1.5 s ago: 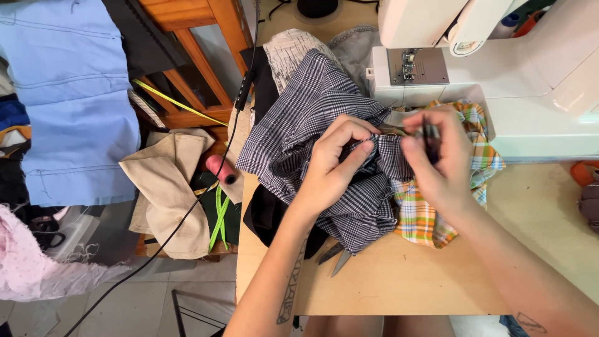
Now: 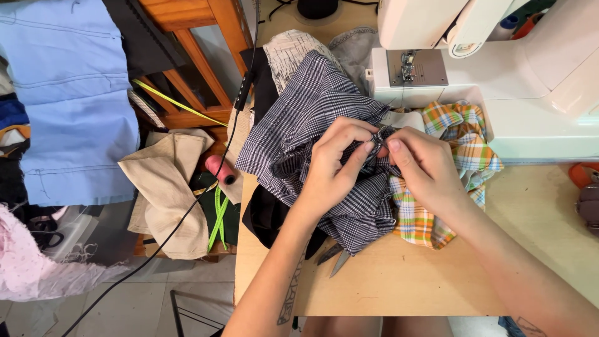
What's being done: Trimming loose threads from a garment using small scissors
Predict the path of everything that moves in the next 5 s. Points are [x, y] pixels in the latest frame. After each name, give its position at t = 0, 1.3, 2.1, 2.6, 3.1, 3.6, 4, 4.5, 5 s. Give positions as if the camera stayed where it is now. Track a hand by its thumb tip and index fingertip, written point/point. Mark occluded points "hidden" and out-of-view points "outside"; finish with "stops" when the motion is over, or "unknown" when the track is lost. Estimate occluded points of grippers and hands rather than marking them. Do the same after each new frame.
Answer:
small dark thread snips: hidden [428, 138] [416, 146] [404, 152] [421, 140] [399, 172] [392, 154] [393, 154] [408, 167]
left hand: [371, 140]/[376, 144] [376, 145]/[374, 154] [375, 146]/[380, 142] [380, 149]/[379, 152] [372, 142]/[370, 147] [366, 136]/[366, 138] [366, 135]/[370, 137] [367, 136]/[373, 138] [371, 140]/[374, 142]
right hand: [393, 133]/[384, 156] [397, 132]/[399, 136] [382, 145]/[389, 132] [378, 162]/[371, 142] [388, 142]/[388, 136] [386, 172]/[367, 160] [395, 144]/[372, 153] [396, 141]/[395, 179] [394, 150]/[383, 158]

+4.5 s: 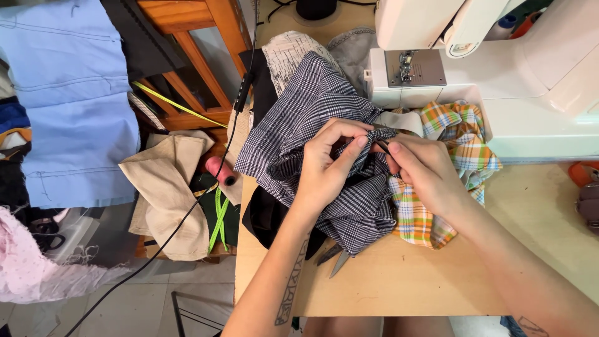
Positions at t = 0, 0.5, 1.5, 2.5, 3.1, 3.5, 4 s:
small dark thread snips: [390, 154] [406, 167] [405, 167] [411, 154] [411, 155] [412, 156] [414, 164]
left hand: [364, 136]/[370, 139] [369, 141]/[372, 143] [371, 144]/[375, 149] [369, 143]/[373, 145] [371, 145]/[375, 151] stops
right hand: [393, 142]/[393, 179] [392, 151]/[381, 159] [390, 152]/[380, 163] [383, 153]/[379, 160] [385, 153]/[382, 163] [385, 152]/[383, 168] [400, 144]/[389, 163]

